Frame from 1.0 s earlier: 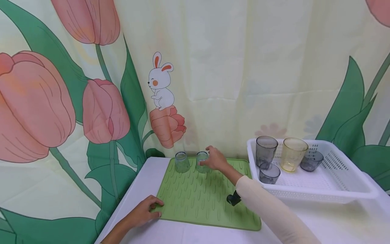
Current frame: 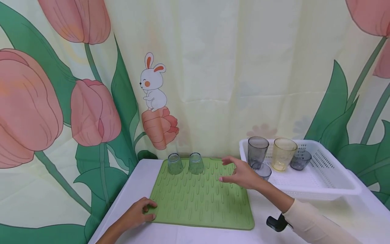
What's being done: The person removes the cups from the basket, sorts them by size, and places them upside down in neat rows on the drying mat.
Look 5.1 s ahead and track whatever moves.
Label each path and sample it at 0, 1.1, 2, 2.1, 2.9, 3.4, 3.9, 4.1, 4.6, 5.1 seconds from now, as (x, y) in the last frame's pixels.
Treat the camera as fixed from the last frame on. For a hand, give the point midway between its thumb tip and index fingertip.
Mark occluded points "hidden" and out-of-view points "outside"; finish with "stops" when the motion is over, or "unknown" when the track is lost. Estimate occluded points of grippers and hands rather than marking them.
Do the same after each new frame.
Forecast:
small dark gray cup: (263, 173) (263, 173) (263, 173) (263, 173) (261, 173) (266, 167) (266, 161) (260, 167) (251, 177) (248, 180)
left hand: (158, 213) (171, 204) (206, 188) (209, 185) (229, 177) (237, 169) (238, 163) (243, 164) (249, 174) (248, 176)
right hand: (222, 170) (266, 169) (267, 173) (267, 173) (266, 174) (270, 165) (269, 160) (263, 166) (254, 175) (252, 179)

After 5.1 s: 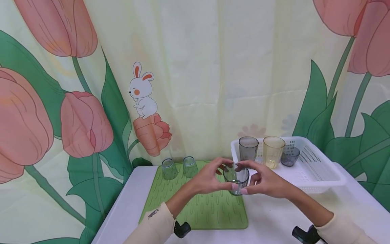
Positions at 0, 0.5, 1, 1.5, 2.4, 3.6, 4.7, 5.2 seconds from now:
small dark gray cup: (236, 179) (235, 179) (233, 180) (232, 180) (224, 176) (209, 170) (211, 169) (211, 167)
left hand: (237, 175) (236, 175) (228, 176) (224, 181) (210, 187) (167, 206) (157, 212) (151, 217)
right hand: (242, 178) (235, 189) (240, 188) (240, 184) (232, 174) (212, 165) (213, 164) (213, 162)

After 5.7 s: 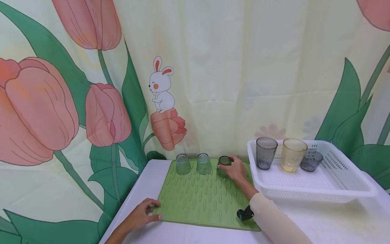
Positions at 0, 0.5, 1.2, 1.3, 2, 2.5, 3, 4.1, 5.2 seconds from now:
left hand: (162, 212) (162, 214) (162, 215) (162, 215) (163, 215) (164, 213) (174, 208) (190, 200) (189, 202)
right hand: (226, 162) (226, 162) (229, 163) (230, 163) (228, 171) (257, 170) (294, 165) (323, 155) (327, 150)

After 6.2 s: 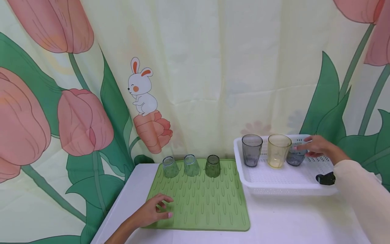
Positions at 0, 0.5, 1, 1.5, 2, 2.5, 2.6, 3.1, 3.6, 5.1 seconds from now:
small dark gray cup: (296, 156) (296, 156) (296, 157) (297, 153) (302, 149) (304, 148) (304, 148) (294, 148) (271, 161) (224, 200)
left hand: (174, 208) (174, 209) (175, 209) (176, 210) (178, 208) (183, 206) (184, 205) (190, 200) (204, 190) (226, 197)
right hand: (305, 145) (303, 149) (301, 151) (303, 149) (307, 146) (310, 144) (309, 144) (299, 144) (274, 157) (230, 197)

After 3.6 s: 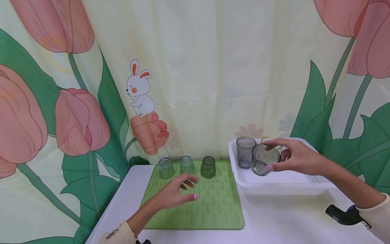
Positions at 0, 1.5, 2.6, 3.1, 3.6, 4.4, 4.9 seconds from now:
small dark gray cup: (265, 159) (222, 196) (222, 198) (219, 197) (221, 197) (217, 196) (211, 197)
left hand: (201, 189) (223, 195) (222, 194) (216, 193) (214, 196) (212, 200) (207, 202)
right hand: (268, 156) (226, 194) (219, 211) (227, 207) (231, 200) (228, 195) (222, 194)

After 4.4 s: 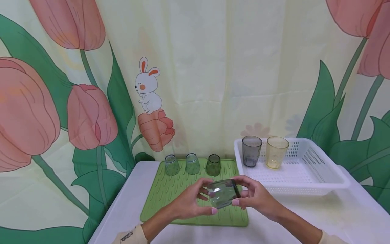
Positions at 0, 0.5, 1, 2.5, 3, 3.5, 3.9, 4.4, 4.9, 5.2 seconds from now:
small dark gray cup: (223, 193) (217, 194) (212, 193) (182, 181) (174, 179) (168, 181) (165, 183) stops
left hand: (218, 196) (214, 198) (206, 197) (161, 206) (155, 209) (154, 211) stops
right hand: (234, 192) (228, 191) (220, 190) (183, 176) (175, 175) (169, 178) (166, 180) (165, 182) (170, 182) (178, 184)

